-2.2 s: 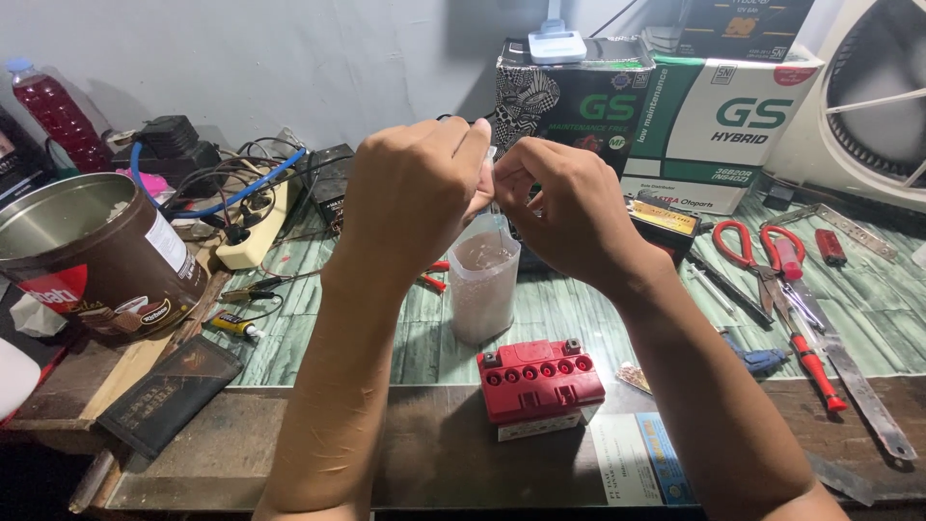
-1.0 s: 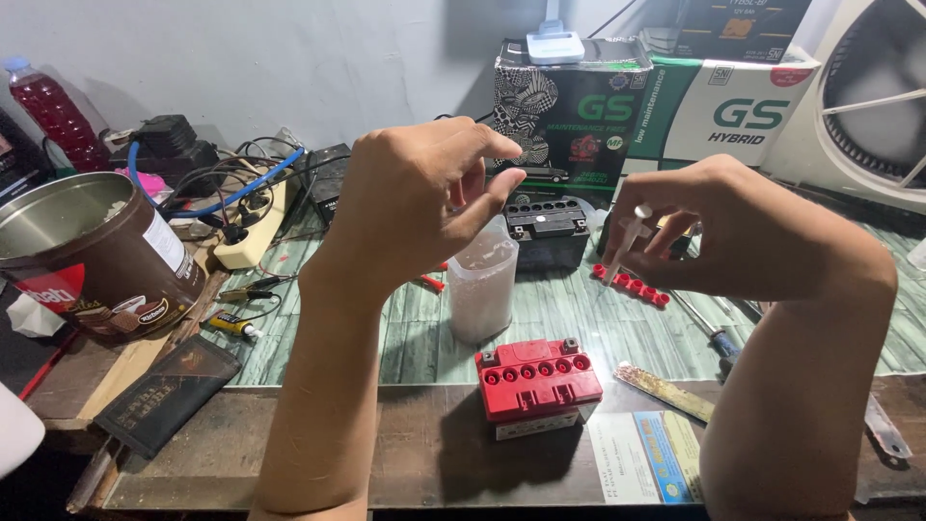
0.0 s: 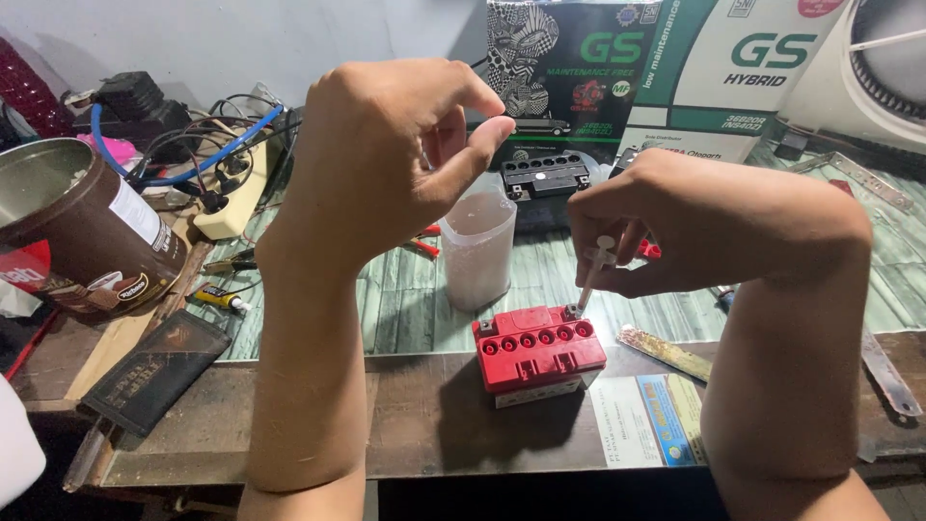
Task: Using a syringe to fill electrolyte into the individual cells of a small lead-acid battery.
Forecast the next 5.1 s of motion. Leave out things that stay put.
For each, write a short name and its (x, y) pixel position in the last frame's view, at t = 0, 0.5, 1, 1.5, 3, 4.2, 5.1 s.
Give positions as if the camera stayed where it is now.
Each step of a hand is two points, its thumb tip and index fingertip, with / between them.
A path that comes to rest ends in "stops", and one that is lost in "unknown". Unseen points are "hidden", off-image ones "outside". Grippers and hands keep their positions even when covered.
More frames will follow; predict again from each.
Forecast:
thin clear plastic syringe: (595, 272) (573, 293) (582, 284) (581, 298) (588, 297) stops
left hand: (505, 123)/(490, 130) (575, 259)/(598, 270) (568, 276)/(559, 288) (565, 276)/(567, 274) (587, 287)/(595, 273) (570, 262)/(585, 254) (563, 260)/(589, 254)
right hand: (597, 286)/(599, 275) (585, 300)/(556, 289) (587, 312)/(591, 277) (574, 296)/(571, 283) (595, 294)/(574, 282) (590, 293)/(561, 291) (594, 298)/(562, 298)

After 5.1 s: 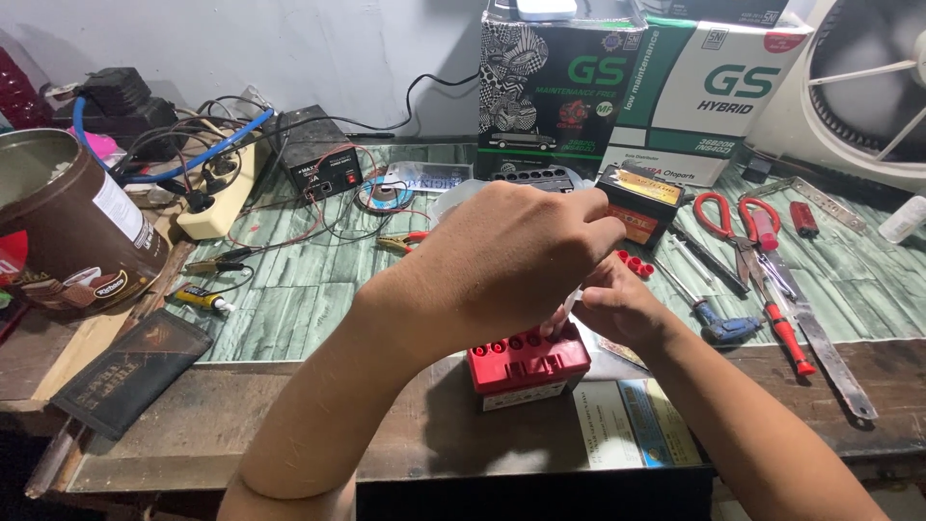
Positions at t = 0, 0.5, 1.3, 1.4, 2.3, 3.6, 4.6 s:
thin clear plastic syringe: (574, 295) (576, 294) (577, 283) (578, 281) (623, 255) (457, 65) (482, 91)
left hand: (552, 263)/(577, 257) (553, 264)/(573, 251) (573, 228)/(580, 236) (564, 246)/(575, 237) (614, 262)/(702, 140) (462, 78)/outside (490, 111)/outside
right hand: (579, 301)/(549, 302) (582, 301)/(553, 306) (578, 299)/(552, 308) (576, 298)/(553, 309) (626, 272)/(587, 272) (569, 241)/(572, 220) (543, 254)/(544, 234)

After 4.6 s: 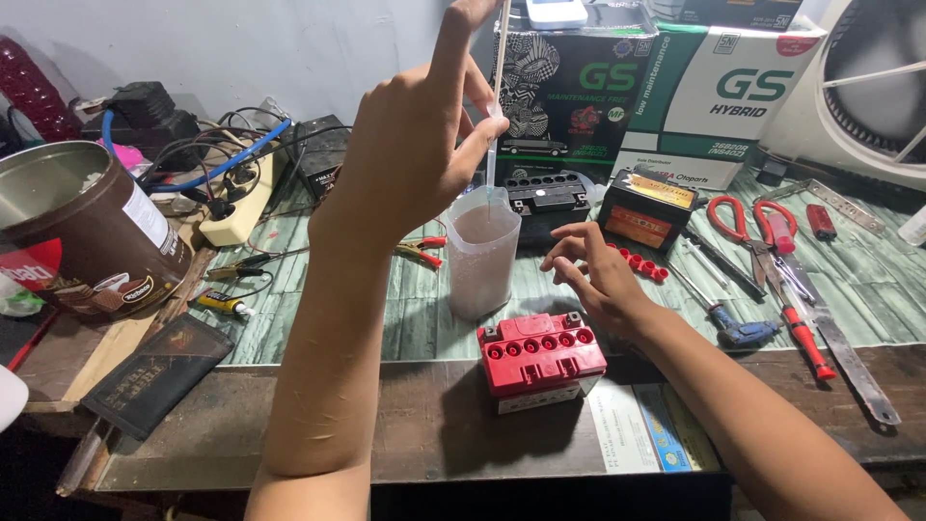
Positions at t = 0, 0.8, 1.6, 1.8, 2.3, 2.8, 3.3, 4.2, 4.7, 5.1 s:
thin clear plastic syringe: (495, 101) (488, 107) (485, 111) (485, 116) (486, 124) (487, 100) (490, 108) (488, 128) (486, 130) (547, 157)
left hand: (503, 120)/(501, 10) (500, 126)/(492, 24) (499, 122)/(484, 28) (498, 127)/(485, 35) (501, 128)/(483, 42) (498, 105)/(489, 25) (499, 109)/(497, 34) (498, 104)/(491, 73) (498, 100)/(493, 75) (560, 124)/(542, 100)
right hand: (555, 259)/(555, 239) (554, 260)/(553, 240) (548, 268)/(547, 244) (548, 269)/(545, 245) (547, 269)/(544, 245) (544, 272)/(542, 246) (545, 272)/(542, 249) (544, 271)/(541, 248) (544, 272)/(541, 250) (571, 242)/(563, 231)

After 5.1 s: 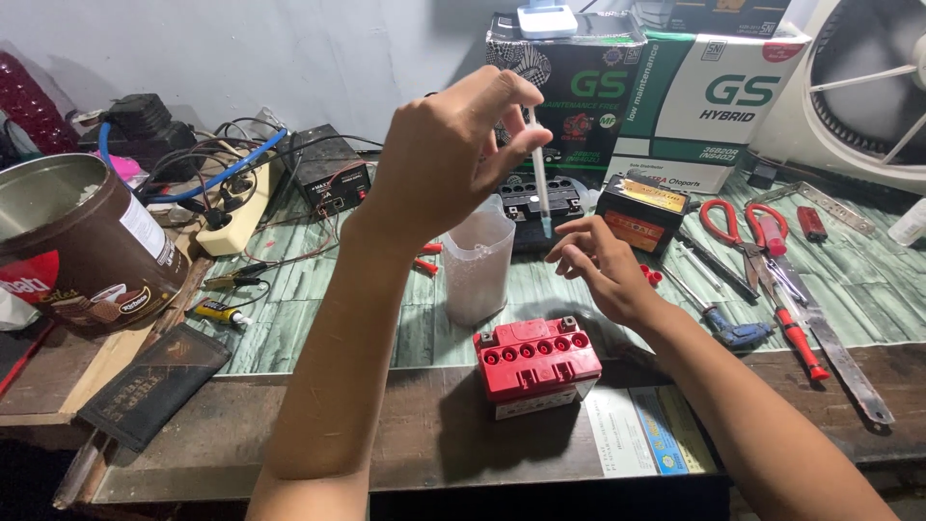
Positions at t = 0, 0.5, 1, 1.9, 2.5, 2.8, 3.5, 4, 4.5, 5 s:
thin clear plastic syringe: (538, 165) (567, 233) (574, 258) (596, 270) (586, 295) (585, 300) (588, 296) stops
left hand: (550, 132)/(532, 109) (575, 204)/(558, 176) (593, 236)/(579, 202) (620, 253)/(606, 218) (590, 260)/(578, 272) (600, 262)/(587, 267) (593, 272)/(606, 264) (586, 275)/(604, 266) (585, 263)/(601, 260) (589, 256)/(600, 252)
right hand: (565, 247)/(557, 236) (566, 246)/(561, 242) (562, 254)/(554, 267) (559, 264)/(560, 284) (571, 256)/(570, 268) (597, 282)/(571, 265) (592, 289)/(594, 279) (591, 292)/(586, 283) (588, 293)/(585, 281) (587, 289)/(581, 277)

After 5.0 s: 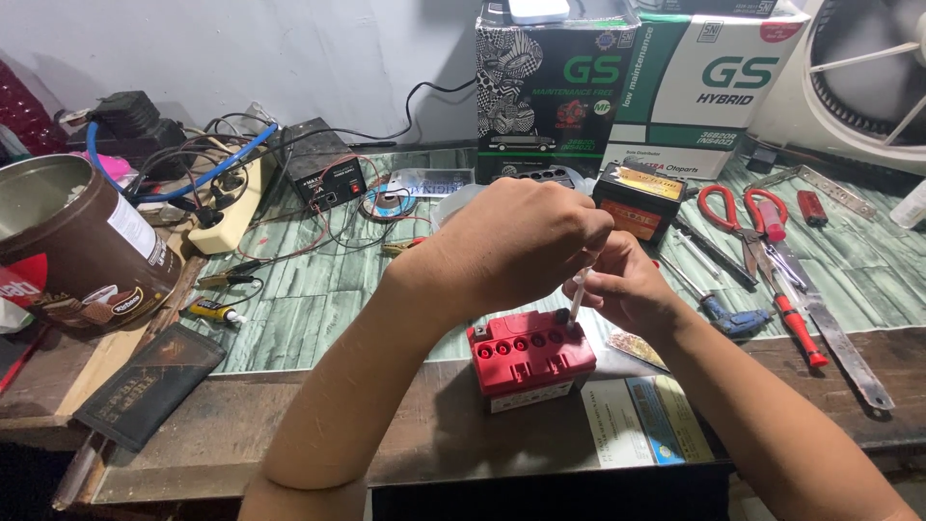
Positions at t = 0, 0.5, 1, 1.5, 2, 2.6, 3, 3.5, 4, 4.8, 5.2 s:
thin clear plastic syringe: (582, 284) (584, 278) (586, 275) (586, 273) (586, 266) (599, 214) (501, 115) (488, 110) (493, 127) (506, 155) (561, 146)
left hand: (581, 247)/(593, 243) (582, 239)/(594, 232) (575, 241)/(581, 237) (577, 212)/(577, 224) (566, 201)/(570, 215) (575, 243)/(636, 118) (469, 130)/(518, 16) (485, 116)/(497, 28) (486, 122)/(499, 49) (497, 102)/(505, 94) (487, 125)/(482, 98)
right hand: (581, 280)/(575, 268) (582, 286)/(584, 275) (585, 284)/(575, 278) (585, 289)/(576, 281) (582, 289)/(584, 285) (601, 239)/(603, 219) (487, 140)/(503, 133) (481, 141)/(490, 128) (488, 138)/(502, 124) (502, 131)/(516, 120) (549, 131)/(571, 85)

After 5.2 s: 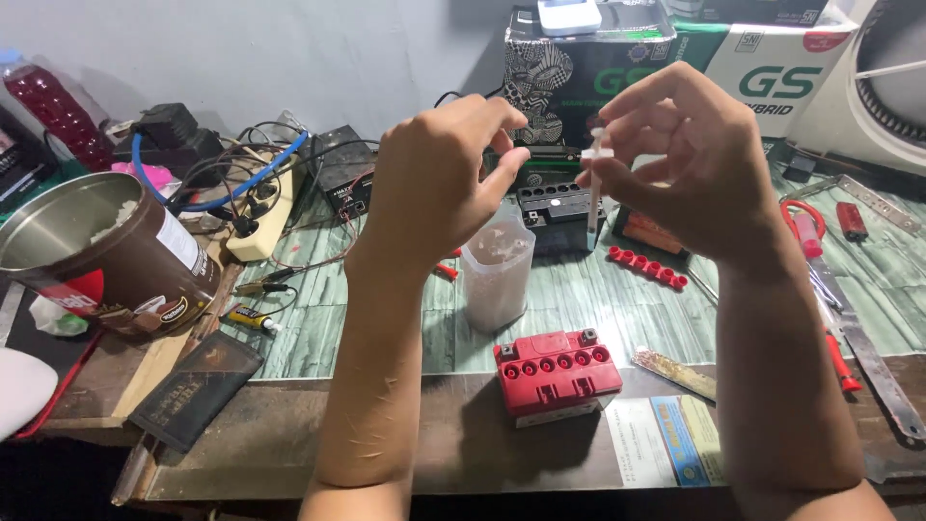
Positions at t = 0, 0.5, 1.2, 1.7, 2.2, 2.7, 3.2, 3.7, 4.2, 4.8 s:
thin clear plastic syringe: (596, 181) (635, 203) (664, 307) (620, 321) (636, 314) (624, 322) (626, 317) (632, 312) (634, 304) (641, 308)
left hand: (522, 156)/(518, 132) (548, 197)/(537, 176) (594, 304)/(607, 289) (615, 347)/(619, 317) (616, 348)/(617, 331) (616, 350)/(617, 336) (607, 349)/(616, 335) (608, 348)/(615, 334) (606, 347)/(608, 336) (609, 352)/(613, 341)
right hand: (585, 166)/(609, 122) (630, 184)/(628, 149) (678, 290)/(696, 250) (625, 312)/(635, 284) (645, 308)/(657, 276) (628, 312)/(635, 301) (629, 305)/(647, 287) (633, 289)/(660, 276) (647, 270)/(675, 256) (655, 269)/(687, 259)

